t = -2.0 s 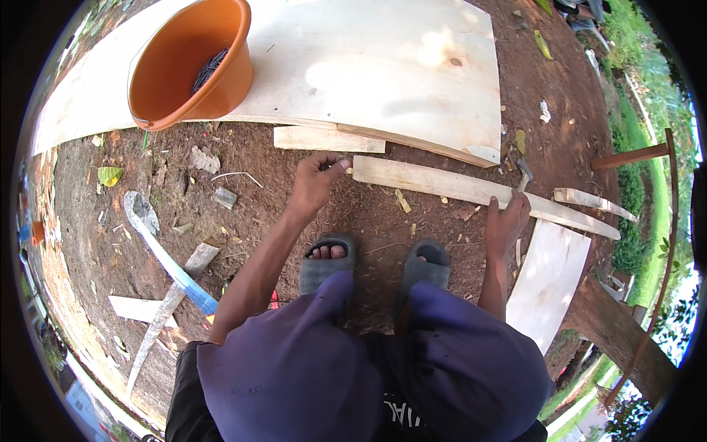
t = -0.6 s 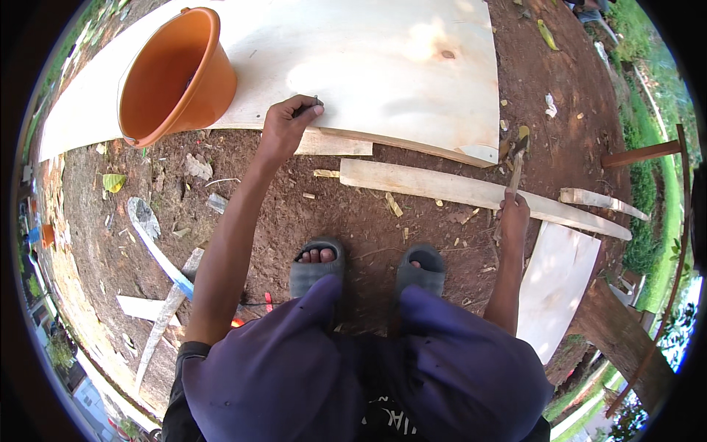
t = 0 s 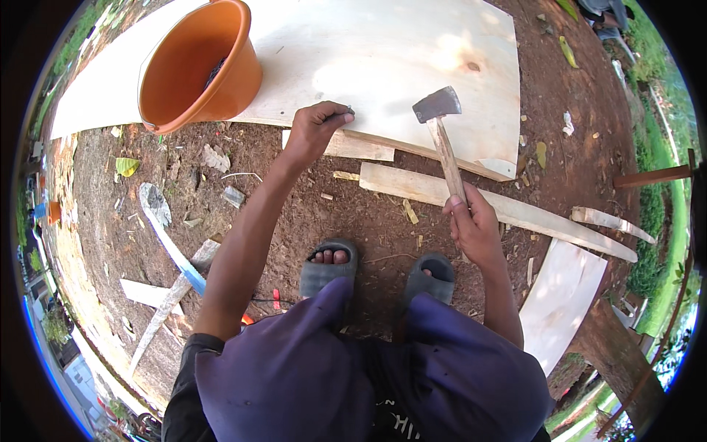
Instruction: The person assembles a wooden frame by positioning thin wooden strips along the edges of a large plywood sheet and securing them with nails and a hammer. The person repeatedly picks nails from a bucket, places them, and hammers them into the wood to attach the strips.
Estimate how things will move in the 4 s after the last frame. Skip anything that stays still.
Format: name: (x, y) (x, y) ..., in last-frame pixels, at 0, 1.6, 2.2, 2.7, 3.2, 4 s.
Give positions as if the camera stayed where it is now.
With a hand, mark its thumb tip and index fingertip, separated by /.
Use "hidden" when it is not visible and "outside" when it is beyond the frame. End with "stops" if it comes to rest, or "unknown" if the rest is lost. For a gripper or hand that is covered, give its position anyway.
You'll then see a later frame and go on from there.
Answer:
wooden-handled hatchet: (444, 144) (390, 116) (405, 111) (394, 99) (382, 111) (421, 77)
left hand: (350, 117)/(350, 114) (358, 124)/(357, 123) (343, 139)/(337, 103) (331, 136)/(335, 106) (345, 141)/(339, 106) (346, 140)/(339, 108)
right hand: (456, 197)/(448, 188) (411, 174)/(423, 178) (422, 174)/(429, 174) (420, 157)/(433, 165) (405, 169)/(418, 171) (424, 149)/(434, 161)

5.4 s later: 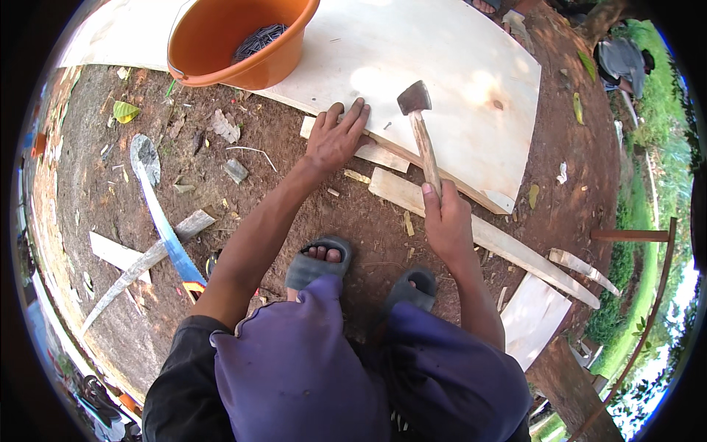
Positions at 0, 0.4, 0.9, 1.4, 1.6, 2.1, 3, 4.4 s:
wooden-handled hatchet: (422, 135) (413, 142) (411, 144) (409, 229) (402, 235) stops
short wood block with bark: (365, 151) (365, 151) (365, 151) (365, 151) (365, 151) (361, 146) (363, 176) (348, 169)
left hand: (367, 140)/(364, 106) (367, 143)/(366, 108) (366, 140)/(364, 106) (355, 145)/(347, 121) (334, 150)/(325, 144) (329, 156)/(308, 115) (333, 211)/(313, 188) (338, 203)/(343, 173)
right hand: (429, 186)/(435, 195) (427, 192)/(433, 198) (428, 192)/(433, 200) (436, 254)/(447, 245) (499, 223)/(500, 221) (507, 191)/(496, 193) (518, 191)/(507, 192) (530, 192)/(519, 192)

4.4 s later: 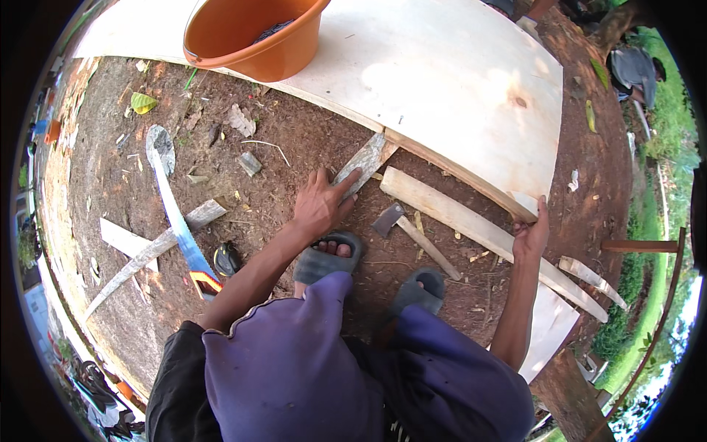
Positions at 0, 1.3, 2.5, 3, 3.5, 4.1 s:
wooden-handled hatchet: (413, 234) (413, 234) (413, 234) (413, 234) (423, 235) (543, 185)
large plywood sheet: (373, 48) (376, 56) (383, 62) stops
left hand: (351, 199)/(358, 171) (358, 191)/(347, 166) (373, 141)/(377, 107) (376, 155)/(367, 141) (424, 143)/(419, 154) (432, 146)/(424, 153)
right hand: (543, 197)/(532, 197) (520, 184)/(532, 187) (539, 204)/(522, 187) (467, 237)/(479, 228) (436, 264)/(445, 256) (543, 203)/(538, 204)

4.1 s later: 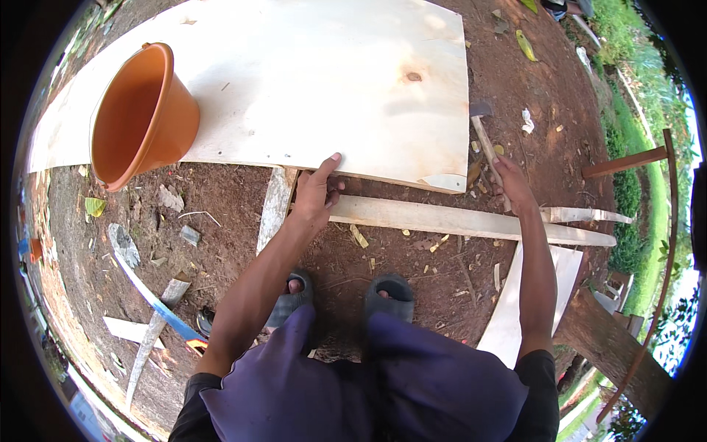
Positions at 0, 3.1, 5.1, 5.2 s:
left hand: (339, 155)/(339, 163) (345, 156)/(363, 176) (347, 158)/(349, 168) (347, 157)/(350, 168)

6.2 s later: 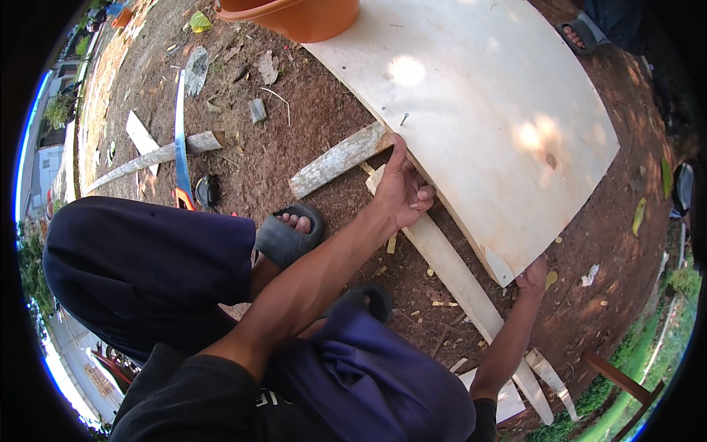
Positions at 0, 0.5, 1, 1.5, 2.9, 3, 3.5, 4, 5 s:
wooden-handled hatchet: hidden hidden (509, 297) (543, 279) (548, 227) (498, 130) (422, 81) (399, 101) (420, 73)
large plywood sheet: (444, 66) (435, 62) (414, 57) (381, 55) stops
left hand: (391, 133)/(431, 153) (395, 138)/(434, 154) (403, 139)/(438, 157) (450, 155)/(435, 159) (452, 164)/(442, 160) (451, 164)/(447, 157) (444, 167)/(445, 157) stops
right hand: (529, 238)/(520, 228) (531, 258)/(524, 245) (519, 286)/(525, 273) (543, 292)/(549, 278) (498, 219)/(497, 220) (465, 158)/(467, 166) (420, 120)/(431, 125) (417, 127)/(425, 118) (423, 109)/(442, 117)

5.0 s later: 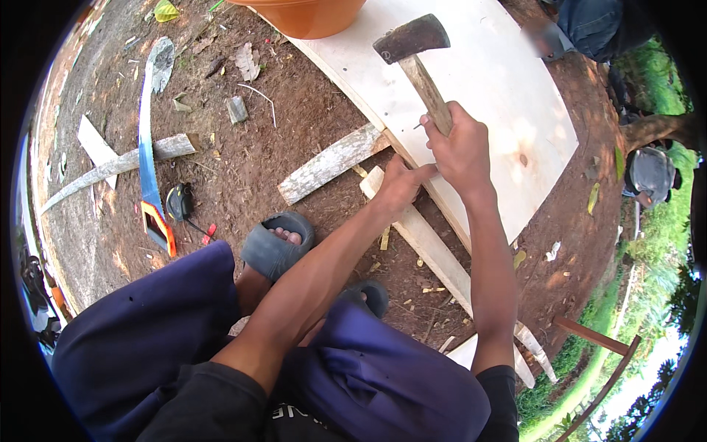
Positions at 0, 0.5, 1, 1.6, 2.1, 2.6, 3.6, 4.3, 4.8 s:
wooden-handled hatchet: (424, 82) (416, 89) (413, 92) (416, 88) (398, 97) (391, 109) (459, 147) (425, 151) (436, 153)
left hand: (437, 166)/(428, 154) (435, 169)/(431, 162) (431, 169)/(436, 163) (429, 170)/(432, 175) (432, 164)/(433, 169) stops
right hand: (426, 116)/(441, 125) (414, 121)/(428, 128) (414, 123)/(430, 132) (414, 122)/(429, 130) (410, 132)/(425, 131) (405, 138)/(420, 127) (447, 198)/(455, 201) (430, 198)/(438, 207) (439, 196)/(440, 205)

